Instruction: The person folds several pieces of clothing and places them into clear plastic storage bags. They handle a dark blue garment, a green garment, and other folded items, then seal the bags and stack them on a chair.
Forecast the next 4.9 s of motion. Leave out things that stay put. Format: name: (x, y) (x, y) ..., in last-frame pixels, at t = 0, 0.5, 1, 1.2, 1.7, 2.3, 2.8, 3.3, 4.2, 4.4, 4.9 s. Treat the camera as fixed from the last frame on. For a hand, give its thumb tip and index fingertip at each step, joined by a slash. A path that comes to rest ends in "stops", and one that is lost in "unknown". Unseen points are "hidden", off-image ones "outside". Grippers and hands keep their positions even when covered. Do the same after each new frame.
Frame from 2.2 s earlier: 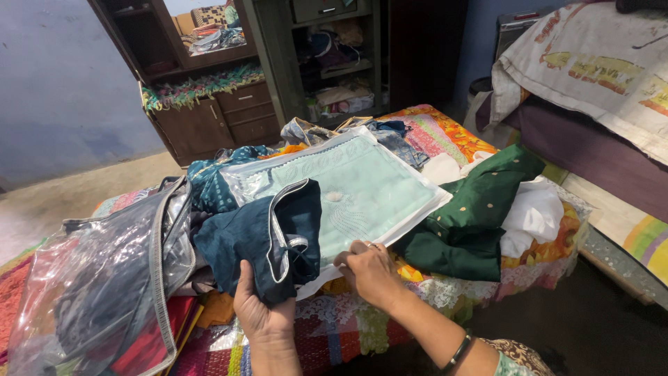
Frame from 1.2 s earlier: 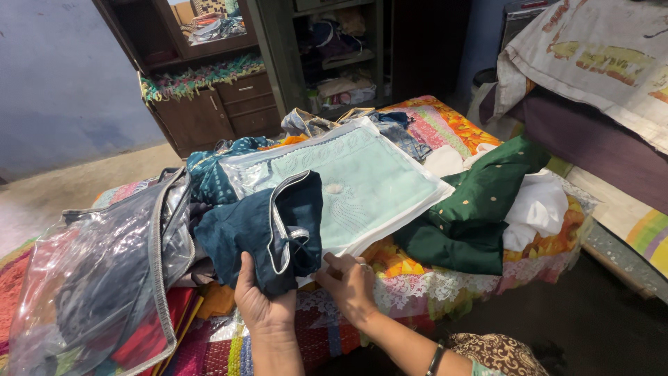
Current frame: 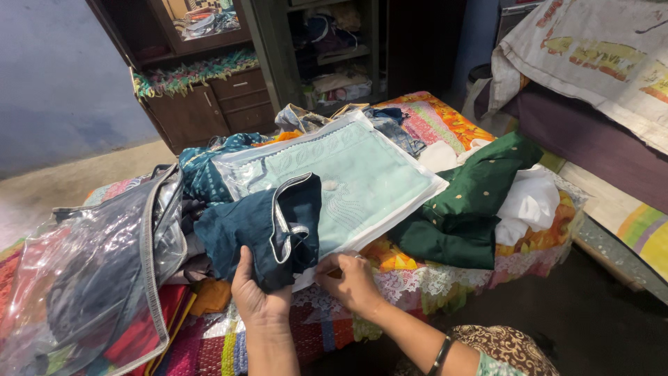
dark blue garment with silver trim: (261, 232) (263, 230) (279, 233) (281, 232) (280, 233) (282, 235) (271, 238) (382, 285) (362, 257) (361, 249) (362, 240)
clear zip bag with mint green fabric: (333, 188) (333, 187) (334, 186) (335, 185) (330, 183) (332, 184) (330, 186) (328, 189) (326, 199) stops
left hand: (243, 248)/(254, 235) (246, 246)/(255, 233) (270, 240)/(272, 233) (273, 240)/(275, 233) (270, 242)/(275, 236) (269, 245)/(278, 239) (253, 250)/(265, 239) (354, 294)/(365, 263) (350, 262)/(348, 256) (350, 245)/(345, 242) (336, 224)/(323, 229)
right hand: (313, 277)/(317, 271) (322, 279)/(326, 273) (345, 274)/(349, 266) (354, 264)/(356, 259) (418, 201)/(425, 198) (428, 186)/(430, 185) (389, 200)/(388, 203) (398, 178)/(390, 179) (379, 187)/(372, 184) (378, 193)/(371, 189) (379, 190)/(372, 190)

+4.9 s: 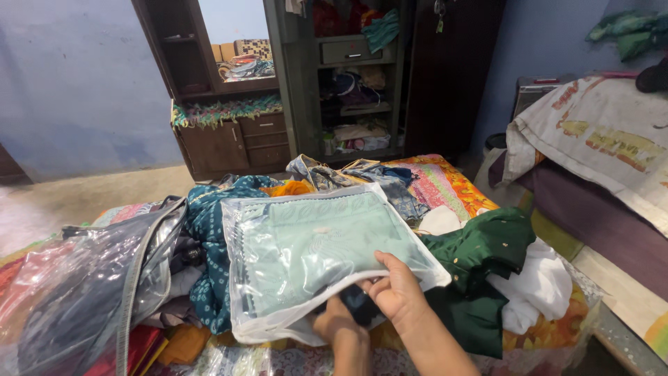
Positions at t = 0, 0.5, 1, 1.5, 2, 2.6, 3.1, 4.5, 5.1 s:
dark blue garment with silver trim: (355, 303) (333, 326) hidden hidden hidden hidden hidden hidden hidden
clear zip bag with mint green fabric: (322, 253) (325, 254) (322, 253) (323, 253) (318, 253) (324, 260) (320, 260) (325, 267) (325, 266)
left hand: (330, 281)/(316, 284) (380, 326)/(364, 301) (373, 284)/(356, 267) (362, 269)/(347, 260) (343, 251)/(332, 249) (366, 328)/(358, 327) (428, 302)/(423, 307) (245, 366)/(234, 367) (252, 291)/(241, 296)
right hand: (378, 251)/(372, 249) (382, 249)/(371, 247) (377, 250)/(371, 243) (377, 246)/(373, 242) (371, 264)/(367, 266) (411, 281)/(392, 291) (443, 287)/(434, 289) (441, 289)/(436, 286) (391, 294)/(384, 292)

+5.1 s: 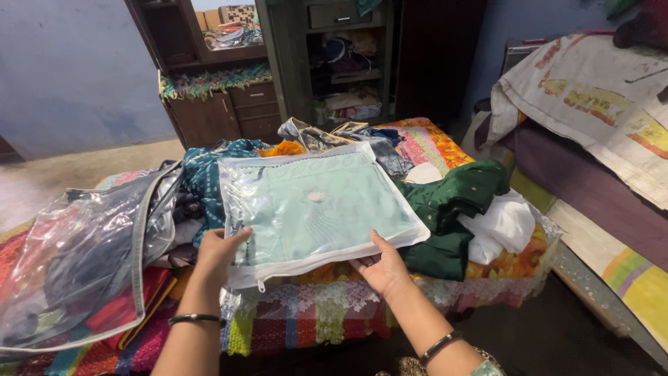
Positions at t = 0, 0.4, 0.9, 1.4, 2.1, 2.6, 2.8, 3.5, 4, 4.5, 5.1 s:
clear zip bag with mint green fabric: (315, 211) (318, 212) (322, 214) (321, 217) outside hidden hidden hidden hidden hidden hidden
left hand: (251, 231)/(241, 238) (328, 205)/(310, 173) (350, 204)/(335, 184) (261, 231)/(238, 235) outside unknown
right hand: (374, 233)/(369, 234) (367, 234)/(358, 232) (364, 231)/(355, 229) (360, 231)/(356, 227) (170, 358)/(164, 298) unknown

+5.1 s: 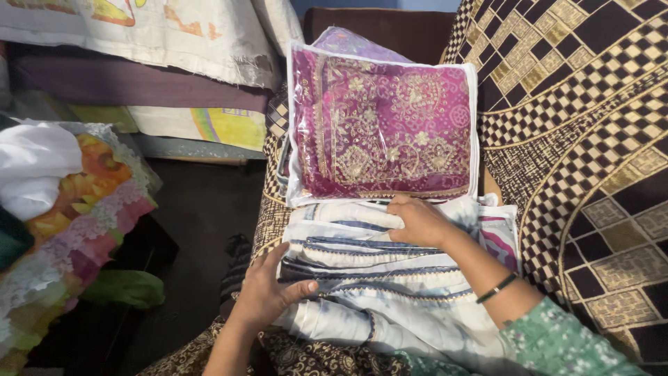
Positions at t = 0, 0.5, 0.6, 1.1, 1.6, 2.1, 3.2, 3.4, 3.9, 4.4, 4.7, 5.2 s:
white garment with blue trim: (381, 286) (363, 310) (361, 309) (388, 322) (385, 323) (398, 325) (408, 279) stops
clear bag with magenta embroidered fabric: (382, 127) (382, 127) (382, 127) (382, 127) (382, 127) (382, 127) (382, 127) (382, 127) (401, 163) (393, 165) (383, 179) (378, 141)
clear bag with orange and purple floral fabric: (499, 238) (499, 238) (499, 238) (419, 245) (421, 250) (422, 242) (422, 46) (438, 47) (414, 61) (417, 35) (406, 12) (406, 12)
left hand: (316, 289)/(283, 244) (373, 271)/(364, 243) (386, 301)/(385, 261) (393, 346)/(389, 294) (388, 338)/(390, 300) (390, 335)/(396, 306) (287, 133)/(286, 119) (309, 134)/(304, 130) (323, 173)/(287, 162) (328, 185)/(308, 171) (328, 192)/(309, 180) (297, 175)/(279, 151)
right hand: (391, 239)/(389, 218) (396, 367)/(389, 344) (403, 365)/(396, 345) (414, 235)/(422, 202) (408, 249)/(413, 207) (419, 243)/(411, 219) outside (496, 5)/(491, 9) (458, 48)/(456, 51) (459, 53)/(483, 38) (457, 143)/(479, 137) (462, 117)/(459, 113)

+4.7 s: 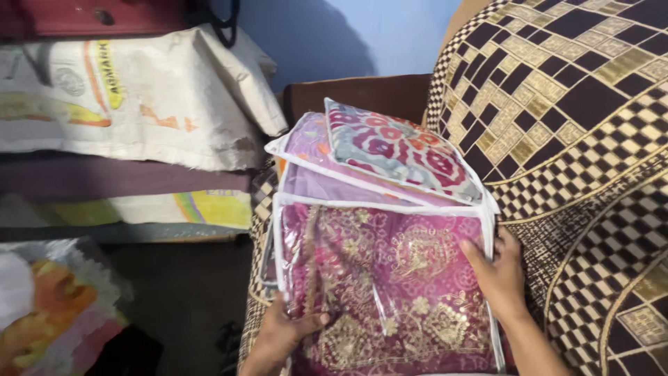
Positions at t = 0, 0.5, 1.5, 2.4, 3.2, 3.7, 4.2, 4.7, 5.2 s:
clear bag with magenta embroidered fabric: (386, 286) (377, 261) (437, 135) (426, 189) (426, 189) (426, 189) (426, 189) hidden hidden
left hand: (325, 312)/(305, 290) (282, 344)/(262, 305) (277, 141)/(251, 113) outside outside outside outside outside unknown
right hand: (464, 242)/(487, 231) (467, 224)/(463, 214) (518, 92)/(515, 94) (409, 333)/(416, 310) (403, 369)/(415, 315) (413, 373)/(416, 316) (412, 366)/(401, 308) (103, 199)/(108, 146) outside

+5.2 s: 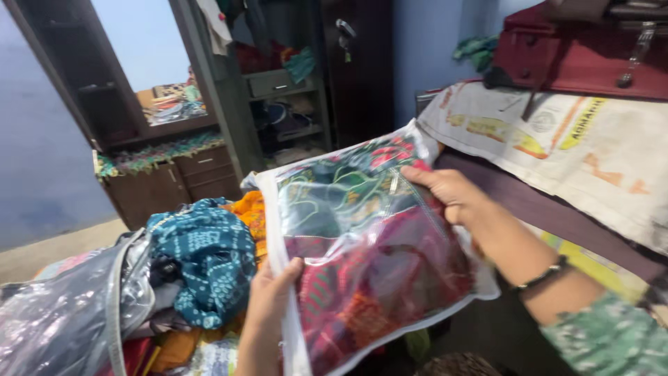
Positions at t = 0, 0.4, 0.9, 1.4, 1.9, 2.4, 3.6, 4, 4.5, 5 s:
green garment with gold dots: (403, 211) (403, 211) (403, 211) (403, 205) (369, 221) (341, 288) (349, 283) (342, 290) (341, 287) (323, 272)
clear bag with green and red fabric: (371, 251) (319, 270) (309, 248) stops
left hand: (298, 266)/(298, 257) (260, 305)/(246, 297) (300, 279)/(281, 256) (330, 270)/(318, 253) (365, 254)/(303, 228) (288, 257)/(258, 243) (322, 209)/(322, 200) (294, 257)/(293, 250) (311, 258)/(280, 225) (287, 226)/(279, 215)
right hand: (407, 173)/(405, 181) (364, 265)/(372, 252) (419, 226)/(427, 196) (420, 211)/(412, 195) (422, 183)/(415, 176) (360, 266)/(356, 274) (361, 269)/(355, 267) (361, 271)/(359, 270) (359, 275)/(353, 256) (356, 272)/(345, 261)

